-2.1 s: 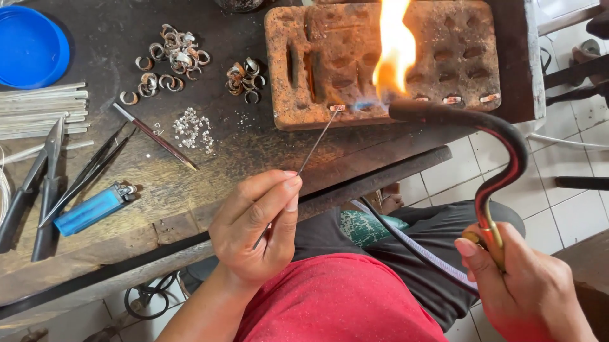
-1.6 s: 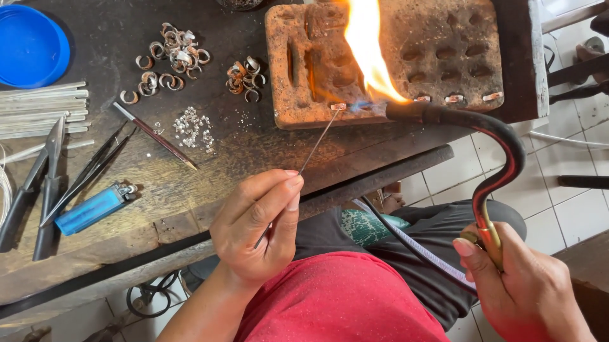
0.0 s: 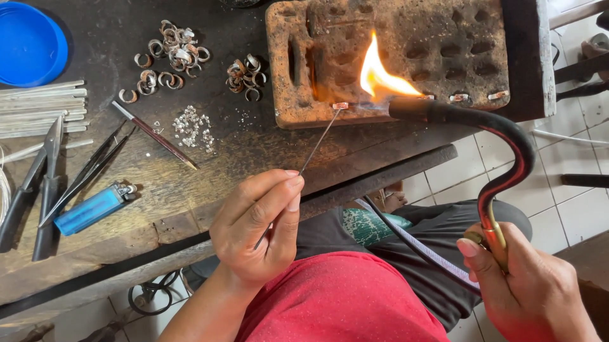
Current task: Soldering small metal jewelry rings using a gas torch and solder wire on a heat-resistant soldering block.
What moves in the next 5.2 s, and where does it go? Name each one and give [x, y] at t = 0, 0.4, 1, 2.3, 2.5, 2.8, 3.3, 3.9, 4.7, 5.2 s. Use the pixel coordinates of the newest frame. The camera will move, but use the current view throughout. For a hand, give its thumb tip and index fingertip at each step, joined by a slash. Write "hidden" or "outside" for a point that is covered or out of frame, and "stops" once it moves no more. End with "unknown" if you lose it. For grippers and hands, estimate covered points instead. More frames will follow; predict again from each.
left hand: [293, 193]/[298, 182] [293, 194]/[299, 182] [292, 193]/[299, 182] [301, 195]/[307, 183] [301, 193]/[307, 182] [303, 194]/[309, 180] [303, 193]/[309, 181] [304, 194]/[310, 183] [297, 195]/[301, 184] [302, 193]/[309, 182]
right hand: [471, 247]/[476, 246] [471, 247]/[476, 247] [473, 247]/[478, 246] [489, 228]/[484, 237] [487, 227]/[482, 235] [484, 229]/[481, 239] [483, 231]/[481, 242] [479, 232]/[477, 240] stops

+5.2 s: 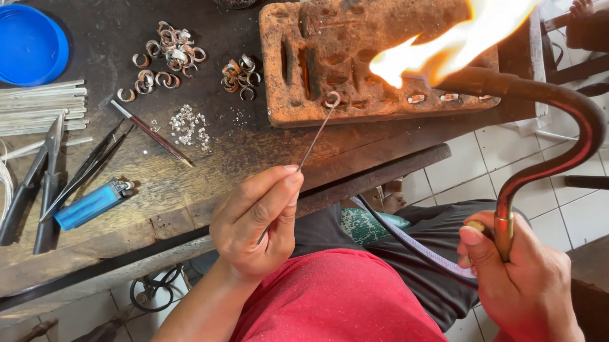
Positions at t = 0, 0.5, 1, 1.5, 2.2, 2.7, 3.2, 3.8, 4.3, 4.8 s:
thin metal soldering wire: [314, 141] [314, 138] [305, 137] [217, 130] [218, 124] [378, 127] [383, 129] [388, 132] stops
small silver ring: [331, 99] [330, 101] [324, 99] [235, 87] [248, 70] hidden hidden hidden hidden hidden
left hand: [294, 191]/[300, 180] [297, 184]/[300, 173] [288, 182]/[289, 171] [203, 167]/[207, 153] [194, 167]/[200, 152] [344, 174]/[349, 160] [349, 176]/[355, 164] [358, 180]/[364, 169] stops
right hand: [473, 230]/[471, 237] [470, 229]/[470, 236] [468, 231]/[469, 236] [468, 219]/[463, 235] [482, 223]/[481, 229] [551, 250]/[543, 252] [558, 247]/[562, 258] [549, 252]/[549, 256] [540, 256]/[541, 256] [536, 259]/[541, 263]

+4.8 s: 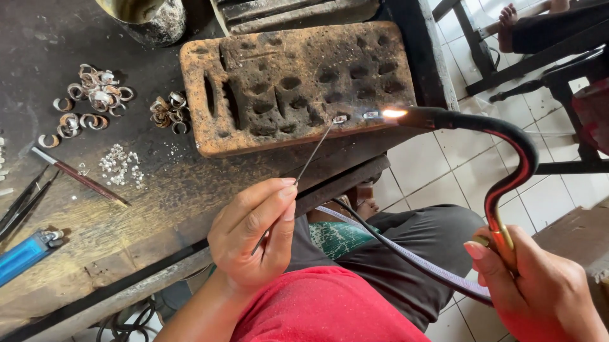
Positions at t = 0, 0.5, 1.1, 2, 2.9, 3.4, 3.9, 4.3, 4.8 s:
left hand: [289, 204]/[292, 193] [289, 205]/[290, 194] [294, 206]/[297, 197] [297, 206]/[302, 196] [297, 204]/[301, 194] [295, 204]/[297, 194] [294, 205]/[296, 195] [294, 206]/[297, 195] [298, 206]/[304, 198]
right hand: [478, 253]/[484, 256] [474, 253]/[477, 254] [475, 253]/[478, 256] [467, 252]/[471, 254] [472, 250]/[474, 253] [472, 249]/[476, 253] [476, 257]/[480, 259] [474, 262]/[476, 262] [469, 257]/[471, 254]

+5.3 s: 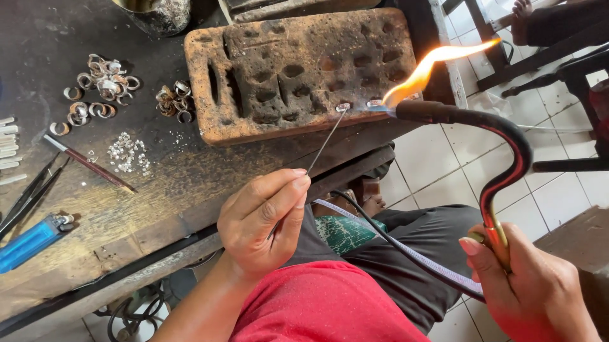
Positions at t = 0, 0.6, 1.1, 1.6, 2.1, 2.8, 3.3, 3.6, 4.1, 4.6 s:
right hand: [474, 248]/[477, 246] [471, 246]/[475, 246] [471, 246]/[475, 245] [471, 246]/[475, 244] [480, 241]/[487, 247] [491, 244]/[491, 249] [478, 253]/[483, 251] [472, 250]/[476, 249] stops

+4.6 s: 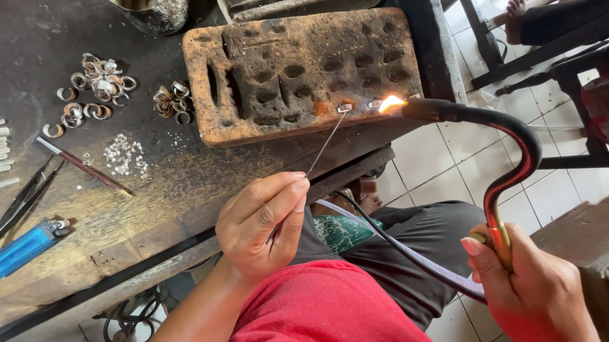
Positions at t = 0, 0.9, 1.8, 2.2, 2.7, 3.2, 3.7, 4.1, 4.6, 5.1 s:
left hand: [301, 196]/[305, 187] [288, 201]/[295, 186] [303, 196]/[308, 183] stops
right hand: [475, 248]/[478, 246] [465, 254]/[466, 259] [463, 251]/[467, 253] [463, 250]/[463, 250] [462, 249]/[462, 251] [483, 242]/[481, 250] [487, 250]/[494, 249] [486, 252]/[491, 248] [478, 249]/[483, 247] [474, 248]/[478, 245]

